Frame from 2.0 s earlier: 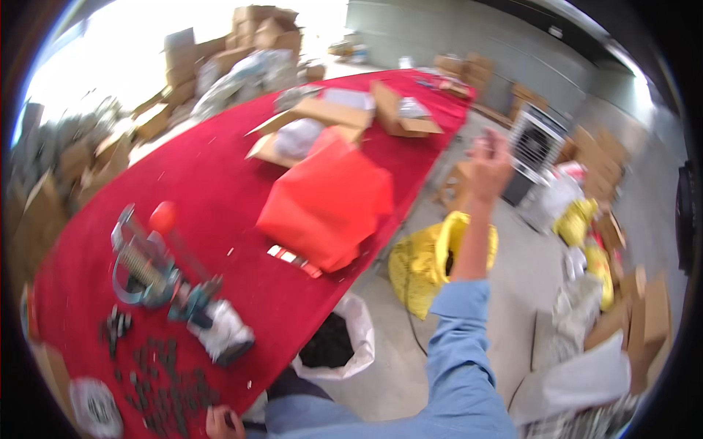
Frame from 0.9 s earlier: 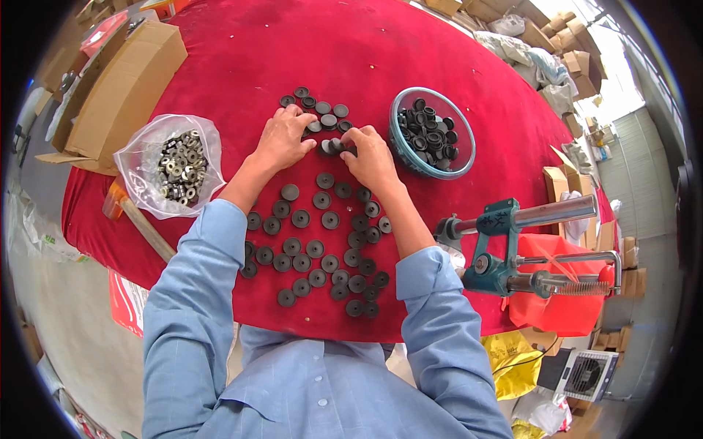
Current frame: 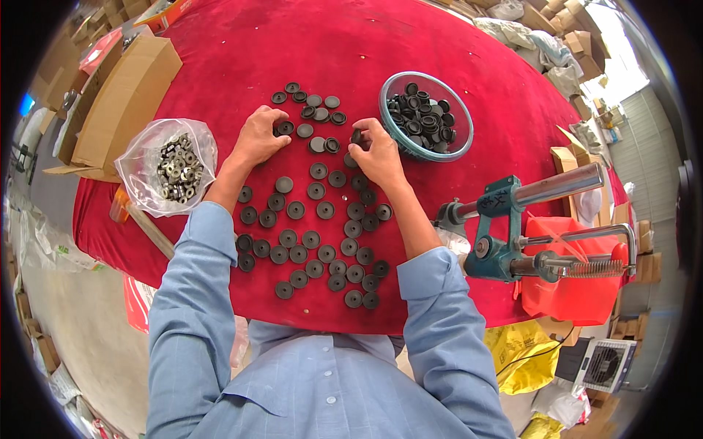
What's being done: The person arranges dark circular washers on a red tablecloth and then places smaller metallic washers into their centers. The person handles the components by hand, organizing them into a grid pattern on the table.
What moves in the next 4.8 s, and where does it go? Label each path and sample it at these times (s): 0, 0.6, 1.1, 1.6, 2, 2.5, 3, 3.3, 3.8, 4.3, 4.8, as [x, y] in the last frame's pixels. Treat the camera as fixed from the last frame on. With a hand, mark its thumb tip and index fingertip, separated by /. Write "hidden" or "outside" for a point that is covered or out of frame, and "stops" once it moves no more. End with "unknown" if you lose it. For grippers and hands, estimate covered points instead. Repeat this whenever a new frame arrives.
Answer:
dark round washer: [285, 128] [286, 146] [286, 146] [286, 146] [286, 146] [286, 146] [286, 146] hidden hidden hidden hidden
left hand: [285, 137]/[285, 116] [299, 127]/[297, 110] [299, 128]/[292, 116] [310, 112]/[321, 99] [286, 90]/[278, 81] [271, 104]/[267, 95] [302, 110]/[307, 89] [307, 122]/[314, 102] [311, 135]/[320, 113] [309, 159]/[317, 143] [309, 145]/[312, 140]
right hand: [348, 147]/[355, 128] [344, 128]/[349, 109] [337, 116]/[336, 94] [342, 112]/[347, 107] [314, 126]/[316, 112] [332, 134]/[324, 125] [352, 122]/[347, 97] [357, 125]/[350, 101] [359, 135]/[355, 117] [320, 165]/[326, 147] [384, 167]/[382, 159]

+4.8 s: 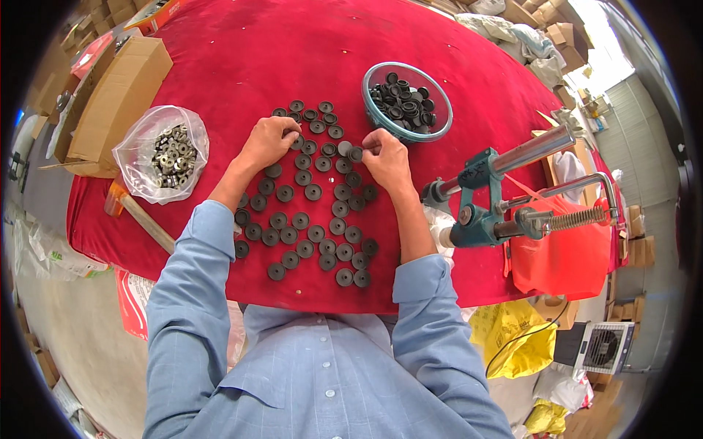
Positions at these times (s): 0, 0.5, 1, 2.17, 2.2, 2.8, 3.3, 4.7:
dark round washer: [355, 154] [344, 149] [385, 169] [384, 169] [385, 167] [367, 149] hidden hidden
left hand: [296, 134]/[298, 130] [277, 126]/[279, 119] [219, 250]/[220, 244] [239, 166]/[240, 162] [234, 172]/[235, 168] [229, 262]/[229, 255] [235, 262]/[235, 255] [241, 264]/[238, 258]
right hand: [368, 151]/[366, 144] [339, 156]/[344, 139] [380, 171]/[386, 160] [376, 169]/[382, 153] [376, 170]/[382, 153] [364, 151]/[371, 141] [373, 124]/[373, 108] [261, 132]/[262, 125]

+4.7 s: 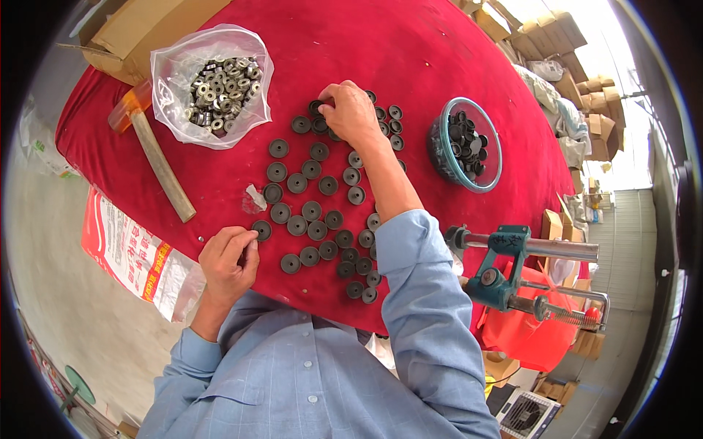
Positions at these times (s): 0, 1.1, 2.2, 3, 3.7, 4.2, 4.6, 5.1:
dark round washer: [320, 124] [320, 124] [320, 124] [320, 124] [320, 124] [320, 124] [320, 125] [298, 159]
left hand: [251, 242]/[253, 236] [248, 241]/[250, 233] [251, 242]/[252, 234] [251, 242]/[251, 235] [252, 240]/[253, 234] [268, 204]/[261, 191] [275, 197]/[264, 184] [274, 189]/[263, 174]
right hand: [321, 109]/[324, 101] [453, 97]/[458, 95] [371, 100]/[380, 89] [342, 119]/[338, 100] [340, 106]/[346, 98] [485, 120]/[499, 115] [322, 129]/[330, 110] [299, 159]/[301, 138]

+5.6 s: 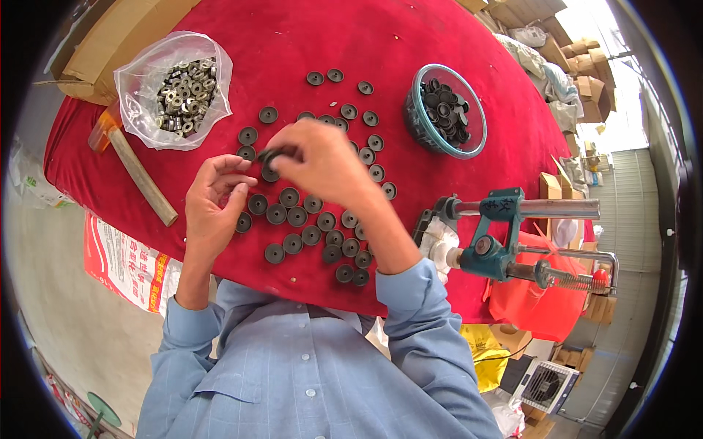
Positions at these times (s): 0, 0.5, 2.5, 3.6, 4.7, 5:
dark round washer: hidden hidden hidden hidden [393, 202] [376, 193]
left hand: [245, 185]/[241, 163] [216, 190]/[210, 163] [245, 232]/[228, 187] [299, 240]/[270, 180] [266, 227]/[255, 184] [254, 223]/[240, 183]
right hand: [276, 160]/[271, 145] [462, 112]/[467, 105] [343, 175]/[348, 160] [308, 248]/[366, 200] [384, 205]/[398, 192] [380, 205]/[392, 184]

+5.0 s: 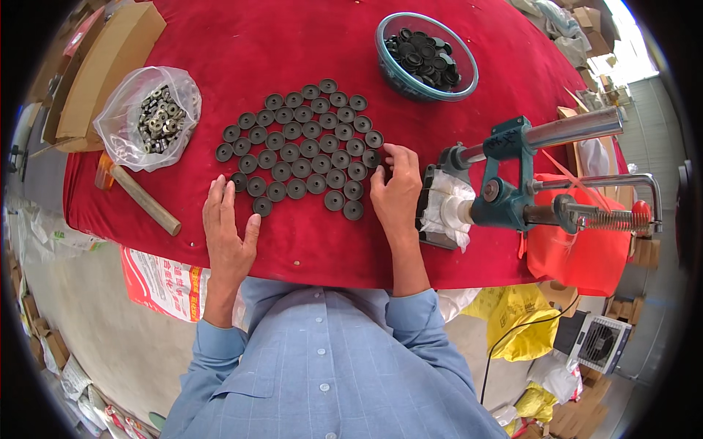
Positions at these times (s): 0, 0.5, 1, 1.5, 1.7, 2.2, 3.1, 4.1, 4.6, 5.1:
right hand: [380, 169]/[386, 144] [379, 165]/[385, 143] [378, 173]/[382, 152] [376, 134]/[379, 112] [368, 112]/[369, 93] [354, 110]/[342, 93] [374, 119]/[363, 109] [375, 148]/[376, 128] [332, 148]/[340, 126] [375, 143]/[367, 123]

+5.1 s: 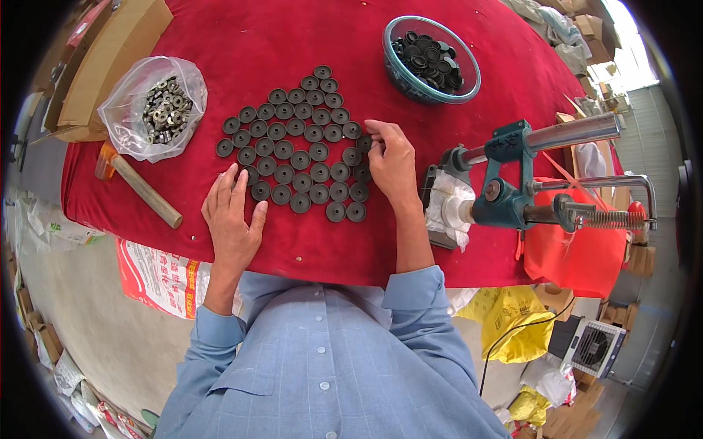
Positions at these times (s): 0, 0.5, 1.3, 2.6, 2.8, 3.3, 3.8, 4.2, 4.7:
dark round washer: [224, 147] [224, 147] [224, 147] [224, 147] [224, 147] [224, 147] [224, 147] [224, 147] [228, 167]
left hand: [260, 205]/[242, 171] [261, 204]/[243, 171] [261, 205]/[244, 172] [263, 207]/[244, 173] [239, 186]/[225, 158] [293, 191]/[286, 161] [275, 184]/[267, 151] [220, 186]/[207, 156] [232, 192]/[227, 170]
right hand: [379, 142]/[372, 122] [356, 170]/[361, 152] [350, 193]/[345, 173] [341, 217]/[348, 204] [346, 218]/[350, 205] stops

